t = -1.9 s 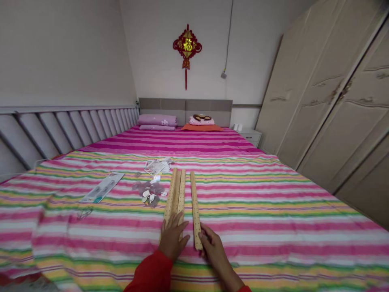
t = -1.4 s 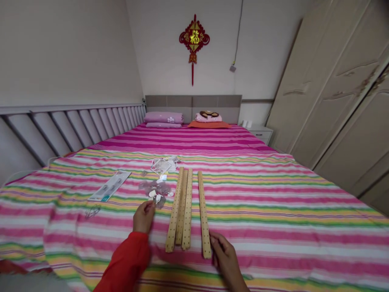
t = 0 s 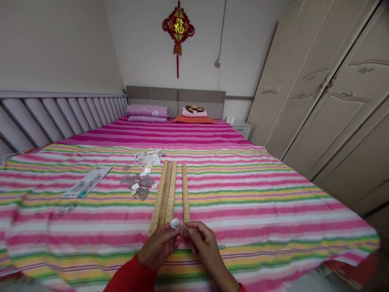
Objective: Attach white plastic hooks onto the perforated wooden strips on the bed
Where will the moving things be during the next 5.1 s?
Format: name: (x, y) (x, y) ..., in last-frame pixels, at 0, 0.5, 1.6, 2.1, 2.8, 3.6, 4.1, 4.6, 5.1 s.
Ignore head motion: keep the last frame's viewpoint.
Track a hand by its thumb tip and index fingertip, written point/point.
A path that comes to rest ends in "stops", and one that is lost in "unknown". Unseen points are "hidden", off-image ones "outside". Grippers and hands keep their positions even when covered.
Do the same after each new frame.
white plastic hook: (175, 223) (145, 203) (146, 204) (146, 204) (146, 204) (188, 225) stops
left hand: (183, 229)/(181, 229) (144, 205)/(141, 205) (152, 199)/(154, 225) (152, 203)/(151, 216) (146, 208)/(144, 207) (189, 219)/(192, 219) (184, 228)/(187, 218) (185, 236)/(188, 224) (184, 236)/(189, 224)
right hand: (189, 229)/(186, 227) (193, 231)/(191, 234) (220, 200)/(217, 225) (216, 203)/(213, 227) (200, 216)/(202, 236) (187, 223)/(190, 222) stops

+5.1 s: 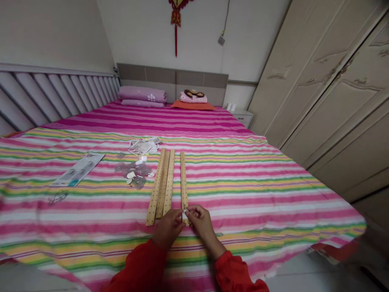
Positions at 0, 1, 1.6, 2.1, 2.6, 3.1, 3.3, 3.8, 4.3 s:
left hand: (182, 224)/(186, 213) (185, 227)/(187, 211) (188, 215)/(192, 212) (186, 215)/(181, 204) (182, 211)/(184, 211) (188, 217)/(184, 213) (187, 222)/(184, 215) (186, 214)/(184, 209) (183, 220)/(186, 210)
right hand: (185, 210)/(187, 210) (191, 213)/(189, 215) (190, 212)/(187, 216) (189, 212)/(188, 213) (188, 212)/(187, 206) (190, 207)/(183, 201) (192, 207)/(187, 208) (188, 214)/(187, 218) (187, 215)/(185, 221)

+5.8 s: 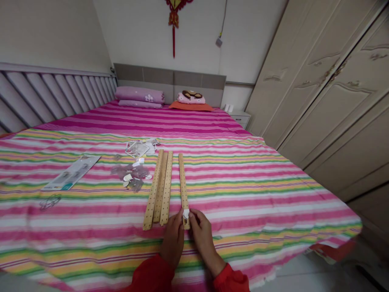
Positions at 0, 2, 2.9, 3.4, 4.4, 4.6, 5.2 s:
white plastic hook: (126, 183) (123, 194) (186, 200) (186, 197) (185, 198) stops
left hand: (181, 223)/(184, 209) (123, 200)/(121, 199) (187, 205)/(185, 206) (186, 200)/(185, 198) (187, 203)/(190, 201) (186, 203)/(190, 201) (181, 207)/(186, 198)
right hand: (191, 213)/(188, 211) (194, 208)/(192, 214) (188, 198)/(188, 201) (188, 196)/(189, 196) stops

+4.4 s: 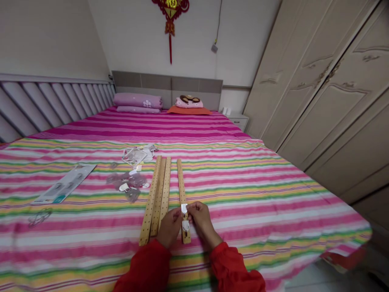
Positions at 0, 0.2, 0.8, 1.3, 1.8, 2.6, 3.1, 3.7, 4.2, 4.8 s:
white plastic hook: (146, 185) (146, 185) (146, 185) (146, 185) (146, 185) (146, 185) (142, 180) (171, 197) (180, 212) (183, 211)
left hand: (186, 214)/(190, 211) (186, 214)/(190, 211) (180, 217)/(185, 207) (182, 218)/(187, 209) (143, 189)/(146, 186) (141, 187)/(143, 185) (139, 181)/(139, 184) (171, 206)/(171, 203) (178, 214)/(179, 214) (187, 220)/(181, 224)
right hand: (187, 205)/(189, 208) (186, 206)/(189, 208) (186, 205)/(189, 208) (186, 204)/(189, 210) (188, 201)/(190, 212) (189, 201)/(191, 212) (188, 201)/(190, 212) (192, 204)/(191, 207) (182, 219)/(178, 205) (185, 211)/(184, 215)

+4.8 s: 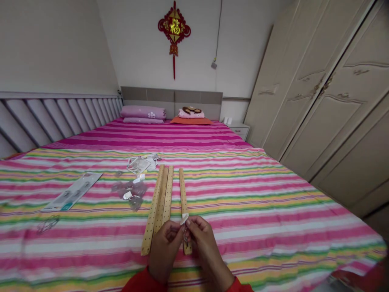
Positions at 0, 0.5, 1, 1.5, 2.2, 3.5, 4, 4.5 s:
white plastic hook: (184, 219) (184, 219) (183, 219) (186, 210) (185, 205) (184, 205) (184, 206) (184, 210)
left hand: (188, 228)/(183, 232) (188, 228)/(185, 231) (189, 228)/(188, 231) (187, 212)/(184, 214) (183, 204)/(182, 204) (181, 205)/(182, 202) (181, 205)/(182, 204) (181, 209)/(183, 208)
right hand: (187, 219)/(186, 223) (187, 223)/(182, 218) (187, 221)/(186, 222) (188, 210)/(189, 209) (187, 202)/(188, 206) (187, 202)/(189, 205) (186, 201)/(188, 208) (185, 205)/(189, 215)

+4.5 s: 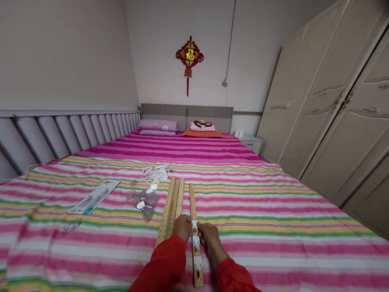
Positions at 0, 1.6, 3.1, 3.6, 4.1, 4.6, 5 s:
white plastic hook: (140, 205) hidden (195, 223) (196, 220) (196, 222) (196, 215) (195, 209)
right hand: (196, 220)/(200, 232) (201, 219)/(201, 227) (201, 216)/(199, 224) (200, 217)/(200, 219) (197, 221)/(197, 222) (199, 209)/(198, 211) (197, 206)/(198, 206)

